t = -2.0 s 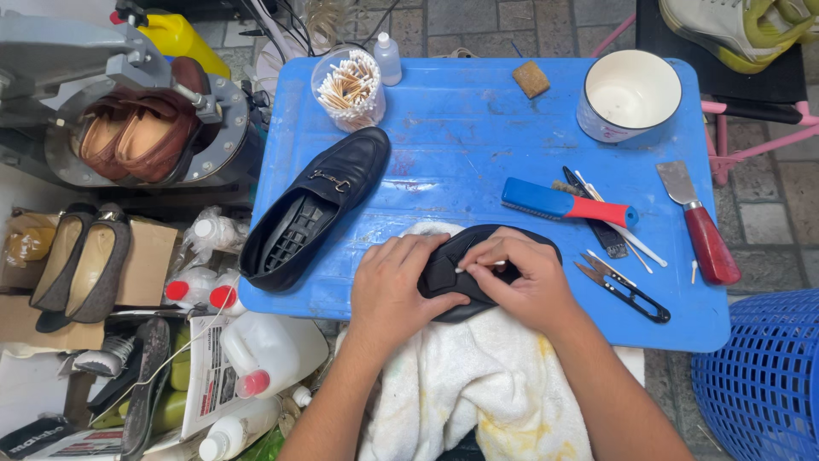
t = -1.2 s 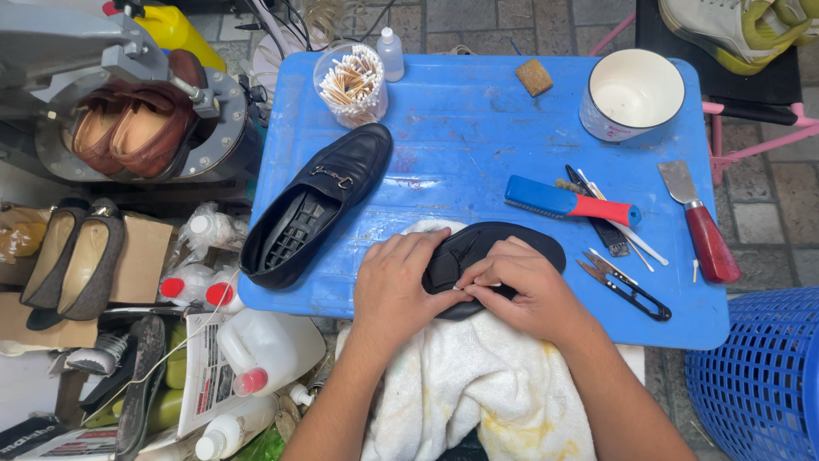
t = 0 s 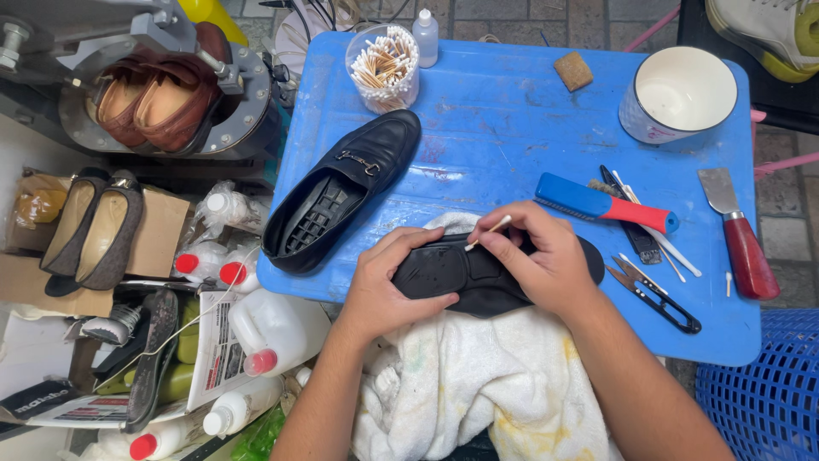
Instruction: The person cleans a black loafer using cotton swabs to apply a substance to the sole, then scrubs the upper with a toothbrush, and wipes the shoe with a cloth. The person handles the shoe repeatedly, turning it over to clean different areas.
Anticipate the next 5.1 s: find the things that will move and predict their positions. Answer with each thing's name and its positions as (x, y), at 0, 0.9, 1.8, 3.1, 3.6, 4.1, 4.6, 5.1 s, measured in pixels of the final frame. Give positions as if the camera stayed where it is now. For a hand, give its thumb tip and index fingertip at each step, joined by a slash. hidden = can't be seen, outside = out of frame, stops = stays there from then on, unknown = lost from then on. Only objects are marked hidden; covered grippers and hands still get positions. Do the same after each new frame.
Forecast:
wooden cotton swab: (489, 232) (473, 252) (459, 260) (482, 258) (525, 273) (491, 268) (481, 261) (473, 257)
left hand: (452, 302)/(441, 235) (449, 297)/(438, 235) (449, 293)/(435, 234) (451, 289)/(442, 238) stops
right hand: (488, 239)/(486, 227) (471, 260)/(469, 251) (463, 269)/(462, 264) (487, 267)/(486, 261) (522, 280)/(533, 276) (500, 280)/(499, 268) (493, 271)/(486, 253) (480, 259)/(477, 247)

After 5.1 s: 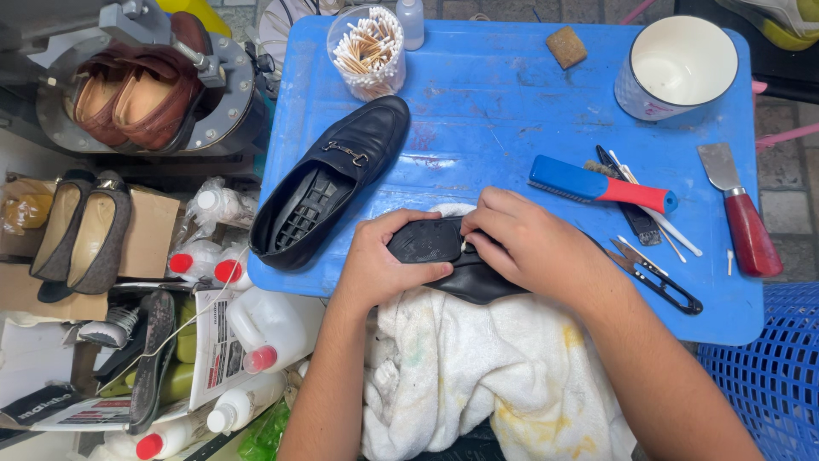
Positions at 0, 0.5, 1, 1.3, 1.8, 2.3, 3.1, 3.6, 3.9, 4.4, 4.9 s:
black leather loafer: (489, 256) (491, 256) (491, 255) (496, 254) (502, 252) (497, 249) (493, 250) (491, 242) stops
wooden cotton swab: (466, 243) (465, 237) (475, 222) (611, 163) (724, 110) (682, 169) (481, 259) (472, 257) (507, 248) (546, 226) (526, 235)
left hand: (447, 271)/(438, 219) (449, 277)/(436, 217) (449, 281)/(435, 221) (449, 287)/(436, 241) (455, 313)/(431, 243) (451, 298)/(418, 235) (453, 304)/(428, 242) (451, 297)/(426, 233) (445, 268)/(428, 227) (434, 230)/(426, 226) (428, 284)/(424, 235)
right hand: (473, 245)/(469, 233) (474, 235)/(471, 225) (498, 229)/(483, 214) (604, 152)/(611, 157) (717, 106)/(744, 108) (659, 162)/(678, 166) (486, 267)/(500, 260) (465, 262)/(492, 262) (497, 250)/(523, 249) (539, 226)/(560, 231) (516, 235)/(537, 239)

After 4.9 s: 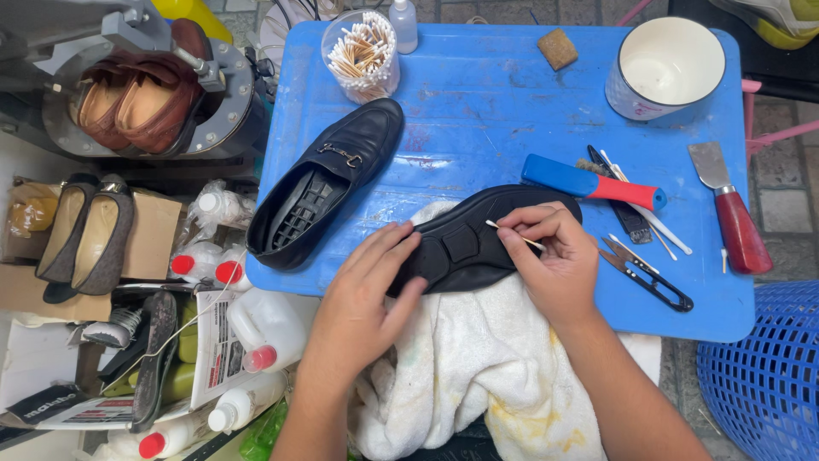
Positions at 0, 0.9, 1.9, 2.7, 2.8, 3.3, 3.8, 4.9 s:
black leather loafer: (481, 238) (468, 238) (473, 233) (483, 235) (499, 236) (524, 257) (504, 322) (459, 296)
wooden cotton swab: (514, 234) (510, 234) (588, 229) (632, 152) stops
left hand: (418, 284)/(413, 235) (428, 303)/(429, 277) (435, 292)/(404, 226) (397, 235)/(390, 226) (389, 228)/(398, 226) (432, 277)/(402, 207) (457, 233)/(478, 200) (444, 231)/(438, 204)
right hand: (506, 234)/(525, 238) (500, 231)/(517, 239) (574, 217)/(599, 229) (666, 170)/(728, 135) (620, 237)/(645, 166) (630, 272)/(648, 264) (516, 308)/(500, 248) (502, 240)/(514, 195)

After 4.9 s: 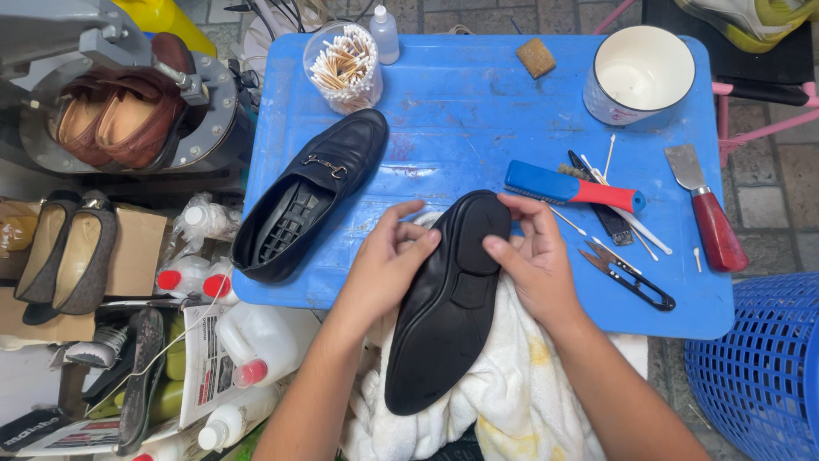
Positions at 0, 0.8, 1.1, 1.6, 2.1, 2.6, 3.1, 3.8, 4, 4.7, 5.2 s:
black leather loafer: (448, 301) (460, 260) (456, 245) (424, 235) (431, 262) (431, 262) (431, 262) (431, 262) (431, 262) (436, 254) (435, 256)
wooden cotton swab: hidden hidden hidden hidden hidden hidden hidden (579, 174) (644, 169) (658, 186) (637, 88)
left hand: (432, 236)/(426, 210) (434, 347)/(424, 250) (435, 319)/(423, 233) (432, 303)/(387, 233) (344, 91)/(349, 73) (360, 78)/(366, 69) (353, 44)/(354, 37) (561, 157)/(560, 143) (630, 168)/(623, 135) (441, 322)/(385, 245) (434, 321)/(387, 246)
right hand: (489, 244)/(500, 200) (516, 230)/(527, 183) (512, 231)/(529, 181) (600, 155)/(605, 140) (503, 214)/(502, 201) (508, 216)/(510, 205) (518, 214)/(520, 204) (581, 193)/(605, 142) (661, 187)/(659, 170) (657, 195)/(663, 183) (654, 78)/(662, 70)

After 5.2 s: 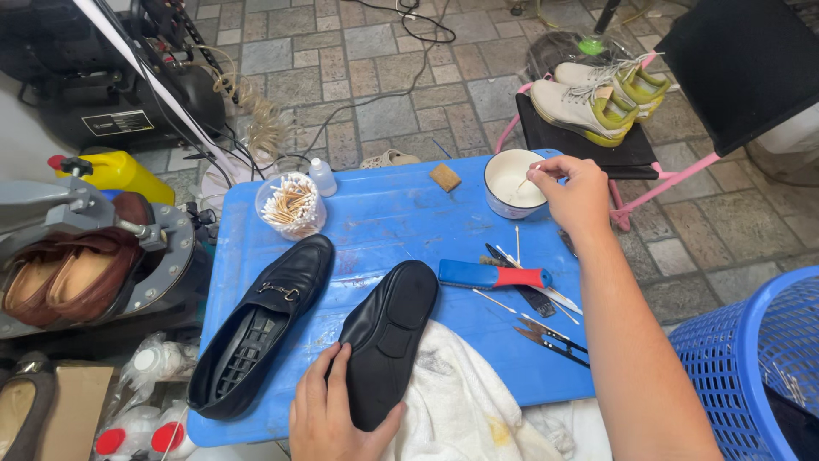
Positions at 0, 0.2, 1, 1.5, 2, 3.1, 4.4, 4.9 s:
black leather loafer: (386, 343) (387, 342) (385, 320) (389, 314) (392, 310) (390, 309) (373, 321) (417, 336)
wooden cotton swab: (525, 182) (527, 181) (414, 312) (428, 320) (421, 330) (407, 333) (420, 298) (449, 303)
left hand: (395, 410)/(340, 341) (399, 408)/(339, 337) (408, 397)/(340, 323) (399, 378)/(352, 324) (409, 373)/(362, 316) (401, 369)/(362, 319) (382, 376)/(352, 312) (390, 389)/(389, 330)
right hand: (534, 174)/(538, 168) (532, 179)/(536, 172) (418, 315)/(418, 302) (429, 328)/(432, 317) (417, 338)/(420, 328) (401, 336)/(410, 331) (414, 300)/(423, 294) (446, 307)/(450, 299)

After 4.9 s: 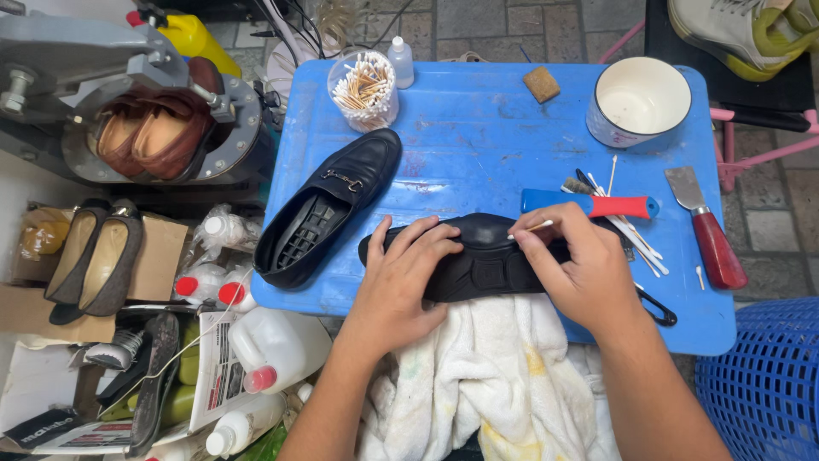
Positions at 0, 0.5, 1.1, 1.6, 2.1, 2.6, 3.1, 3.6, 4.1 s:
black leather loafer: (484, 259) (484, 246) (480, 239) (477, 240) (476, 241) (478, 241) (475, 250) (464, 245) (464, 245)
wooden cotton swab: (530, 229) (528, 225) (503, 238) (491, 249) (489, 250) (485, 257) (504, 240) (516, 225) (515, 225)
left hand: (445, 304)/(455, 246) (482, 285)/(457, 228) (470, 268)/(470, 223) (465, 270)/(469, 225) (465, 271)/(468, 224) (470, 269)/(469, 223) (481, 292)/(464, 214) outside outside
right hand: (525, 233)/(532, 226) (521, 228)/(531, 222) (502, 245)/(511, 236) (485, 254)/(495, 246) (483, 254)/(490, 247) (477, 262)/(486, 255) (496, 243)/(512, 233) (509, 231)/(526, 218) (512, 232)/(522, 220)

